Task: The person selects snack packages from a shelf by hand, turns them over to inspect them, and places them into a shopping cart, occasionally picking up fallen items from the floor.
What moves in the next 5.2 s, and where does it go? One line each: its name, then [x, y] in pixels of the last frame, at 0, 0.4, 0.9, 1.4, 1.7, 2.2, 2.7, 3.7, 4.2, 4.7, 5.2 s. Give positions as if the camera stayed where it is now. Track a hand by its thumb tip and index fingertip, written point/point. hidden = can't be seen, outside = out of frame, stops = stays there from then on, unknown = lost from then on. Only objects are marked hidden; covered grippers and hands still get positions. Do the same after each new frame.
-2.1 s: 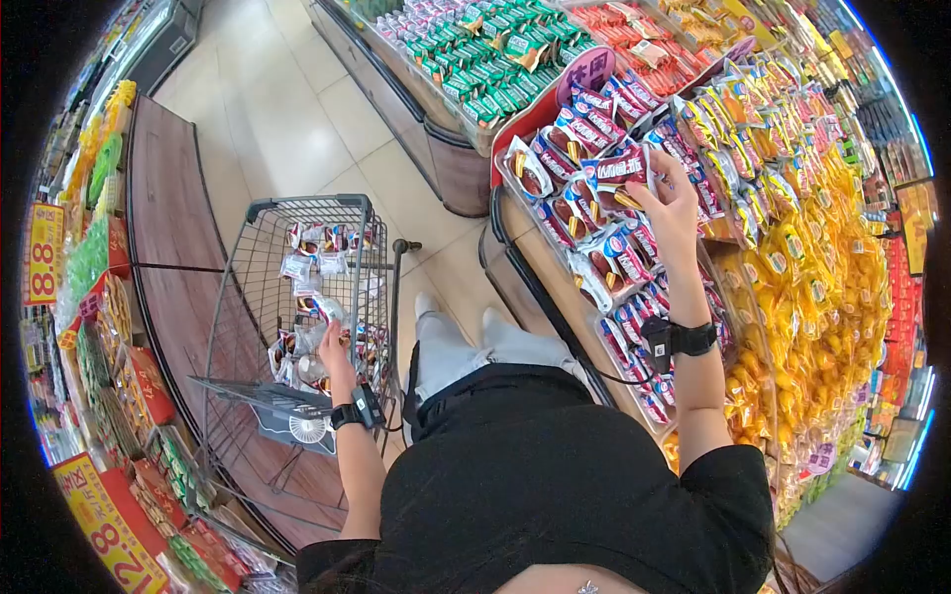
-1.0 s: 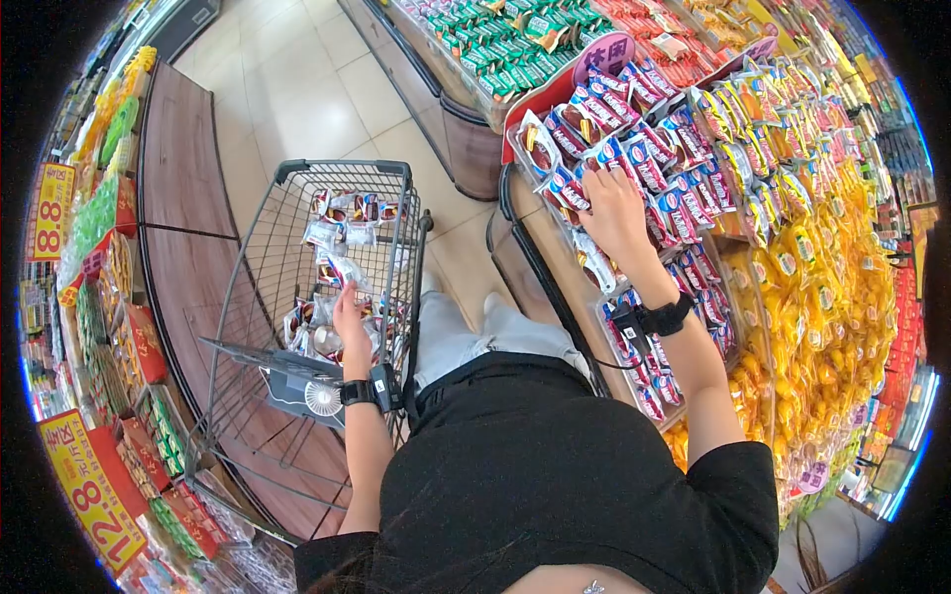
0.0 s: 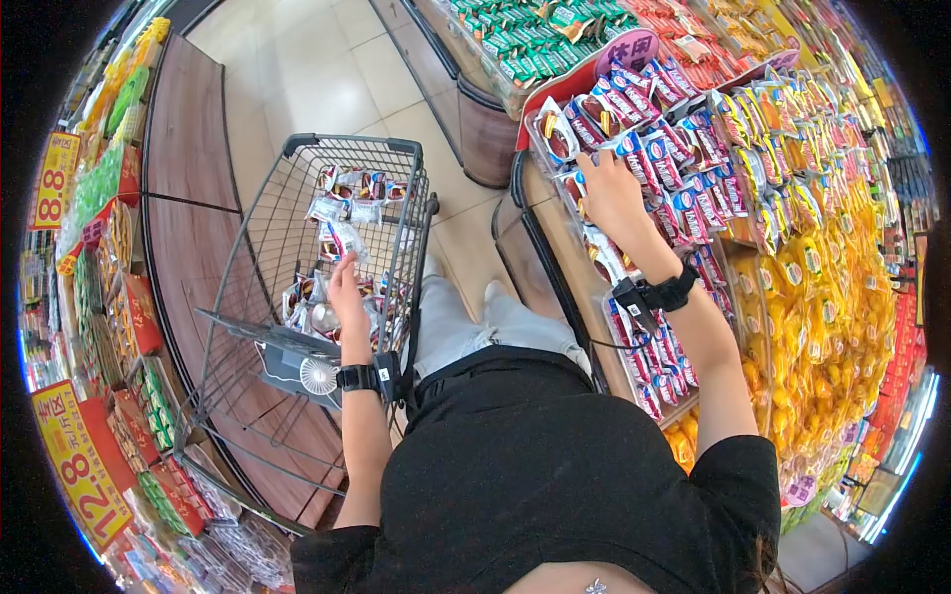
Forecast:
red, white and blue chocolate pie packet: [343, 241] [345, 241] [343, 239] [358, 206] [361, 207] [355, 210] [423, 193] [624, 204] [637, 162] [587, 90] [574, 102]
left hand: [349, 263]/[352, 252] [350, 263]/[354, 254] [347, 263]/[352, 252] [358, 243]/[364, 231] [360, 242]/[368, 230] [356, 249]/[361, 235] [403, 240]/[416, 228] [565, 254]/[582, 243] [548, 224]/[560, 182] [574, 121]/[554, 78] [563, 128]/[570, 108]
right hand: [590, 186]/[584, 162] [583, 180]/[582, 165] [584, 194]/[578, 164] [587, 198]/[578, 170] [588, 184]/[584, 173] [587, 187]/[578, 170] [615, 162]/[612, 144] [646, 229]/[664, 191] [654, 196]/[675, 139] [600, 96]/[620, 52] [583, 108]/[584, 77]

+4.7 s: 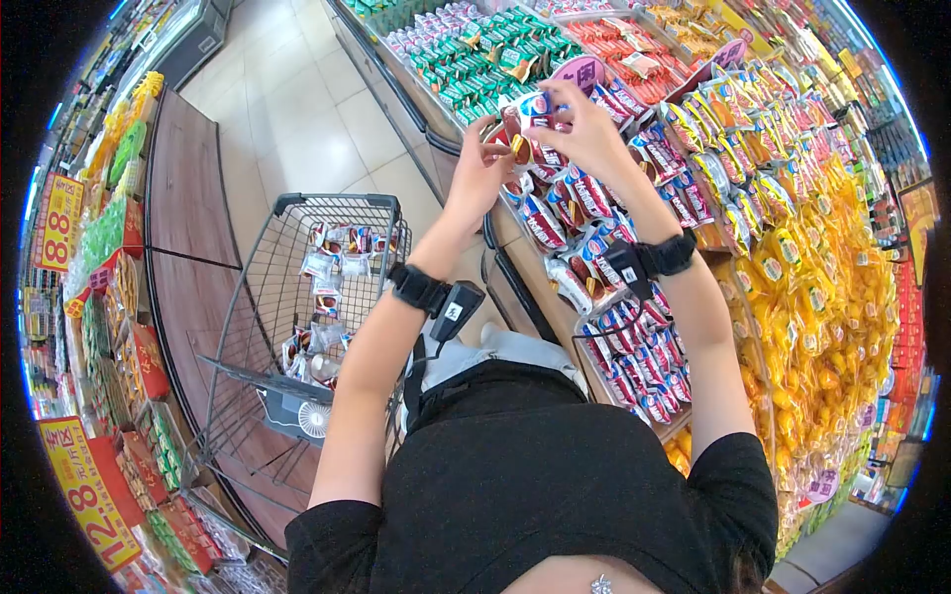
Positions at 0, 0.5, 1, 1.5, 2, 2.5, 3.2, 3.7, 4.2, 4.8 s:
red, white and blue chocolate pie packet: [526, 128] [523, 140] [529, 149] stops
left hand: [513, 159]/[493, 122] [512, 167]/[516, 148] [496, 173]/[501, 152] [366, 222]/[371, 210] [347, 253]/[353, 242] [355, 264]/[361, 250] [360, 279]/[361, 285] [374, 331]/[372, 335] [366, 341]/[364, 337] [364, 336]/[364, 330]
right hand: [528, 132]/[544, 86] [528, 145]/[525, 115] [531, 143]/[531, 112] [668, 204]/[674, 190] [791, 584]/[790, 570] outside/[797, 589] [537, 291]/[538, 286] [510, 243]/[523, 261] [516, 271]/[534, 286] [695, 439]/[694, 438]

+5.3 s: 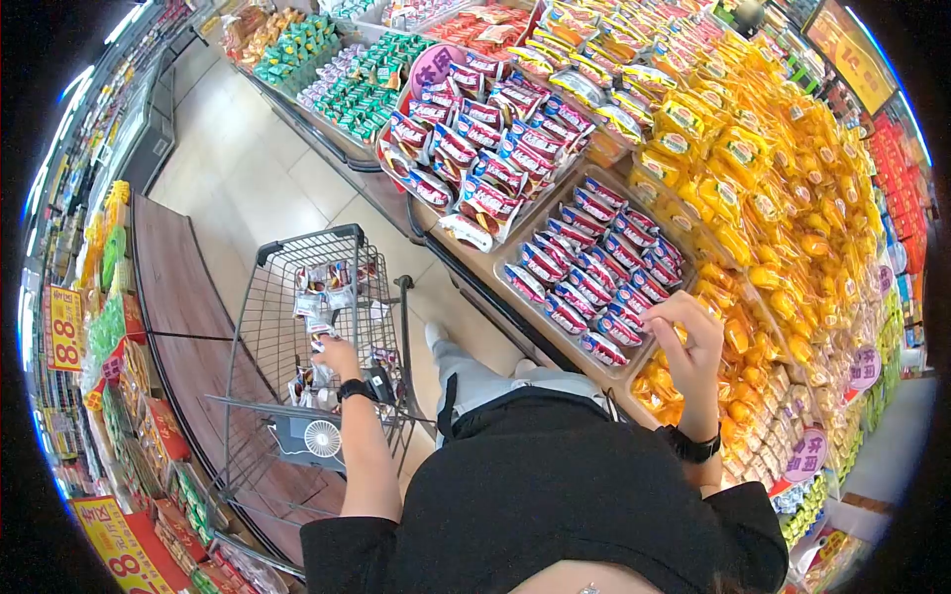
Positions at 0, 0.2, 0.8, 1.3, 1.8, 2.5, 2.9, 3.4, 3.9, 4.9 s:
red, white and blue chocolate pie packet: [321, 334] [333, 329] [357, 323] [363, 326] [364, 327] [454, 268] [616, 256] [677, 231] [680, 236] [679, 243]
left hand: [338, 342]/[330, 337] [350, 344]/[336, 332] [381, 344]/[367, 328] [385, 345]/[369, 329] [385, 345]/[368, 330] [447, 291]/[419, 248] [606, 272]/[597, 216] [665, 233]/[667, 213] [670, 233]/[672, 217] [362, 307]/[367, 308]
right hand: [652, 321]/[647, 317] [740, 300]/[685, 292] [884, 479]/[821, 541] [826, 520]/[796, 545] [800, 526]/[801, 522] [655, 293]/[654, 296] [643, 275]/[656, 233] [700, 246]/[700, 231] [695, 259]/[692, 255] [576, 292]/[570, 296]

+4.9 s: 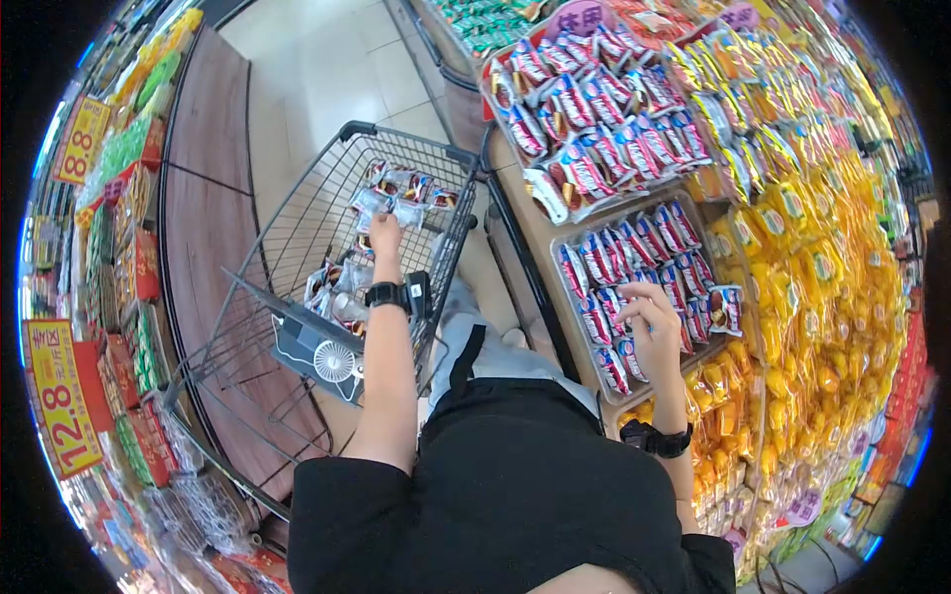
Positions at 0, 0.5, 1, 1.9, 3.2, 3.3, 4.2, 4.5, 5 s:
red, white and blue chocolate pie packet: hidden hidden [406, 290] [396, 260] [663, 294] [687, 303] [719, 301] [721, 304] [715, 313]
left hand: [393, 215]/[397, 219] [414, 280]/[411, 287] [407, 280]/[406, 280] [398, 251]/[400, 255] [655, 312]/[671, 275] [678, 316]/[691, 282] [693, 321]/[714, 296] [690, 309]/[706, 293] [485, 238]/[491, 244]
right hand: [631, 314]/[625, 316] [583, 296]/[574, 290] [558, 282]/[548, 275] [571, 287]/[560, 278] [667, 320]/[699, 288] [691, 326]/[724, 297] [721, 325]/[733, 314] [727, 326]/[742, 315] [654, 311]/[653, 314]

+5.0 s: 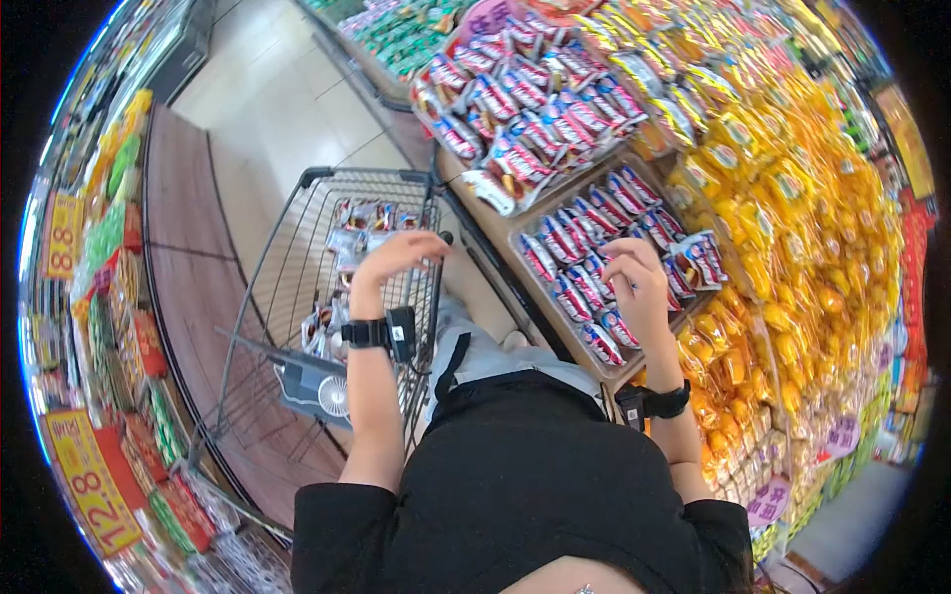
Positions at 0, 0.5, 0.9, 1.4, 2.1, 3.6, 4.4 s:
red, white and blue chocolate pie packet: hidden hidden hidden [381, 335] [386, 175] [684, 266] [687, 269]
left hand: [440, 245]/[449, 250] [374, 287]/[371, 283] [381, 321]/[377, 319] [389, 329]/[382, 330] [354, 181]/[354, 158] [664, 288]/[675, 251] [663, 280]/[679, 243]
right hand: [615, 273]/[613, 275] [490, 283]/[480, 275] [459, 277]/[450, 271] [455, 278]/[446, 270] [507, 290]/[498, 281] [695, 283]/[709, 273] [702, 283]/[714, 274]

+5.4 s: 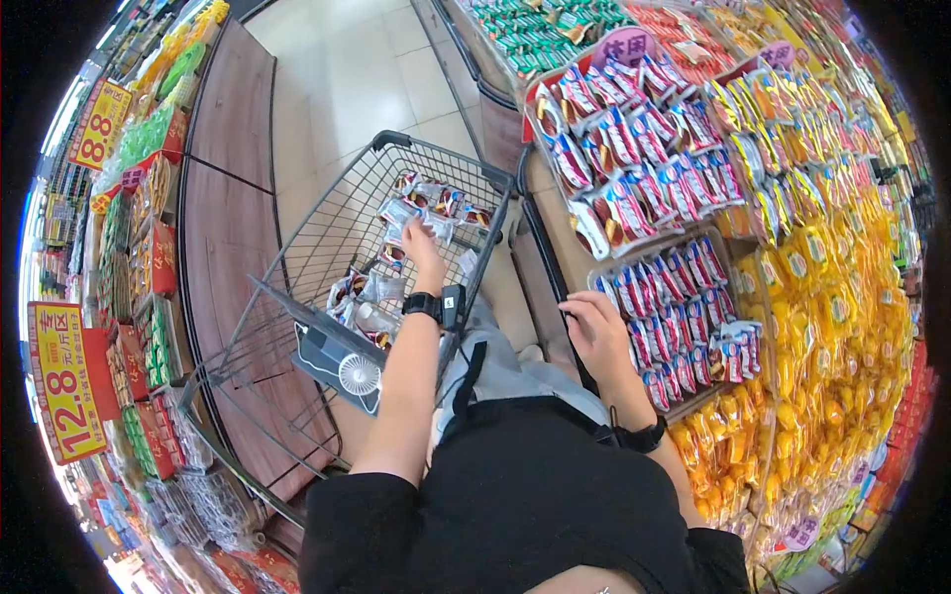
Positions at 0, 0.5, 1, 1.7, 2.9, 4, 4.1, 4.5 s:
red, white and blue chocolate pie packet: [440, 229] [440, 229] [441, 232] [531, 191] [731, 371] [726, 366] [727, 368] [728, 383]
left hand: [414, 220]/[420, 218] [434, 222]/[435, 224] [447, 220]/[447, 221] [495, 200]/[512, 179] [695, 371]/[712, 354] [696, 374]/[702, 366] [698, 368]/[706, 362] [582, 305]/[585, 316]
right hand: [572, 321]/[568, 308] [533, 271]/[527, 259] [534, 263]/[526, 253] [643, 326]/[642, 317] [725, 382]/[743, 375] [718, 381]/[731, 380] [722, 384]/[736, 378] [674, 356]/[677, 355]

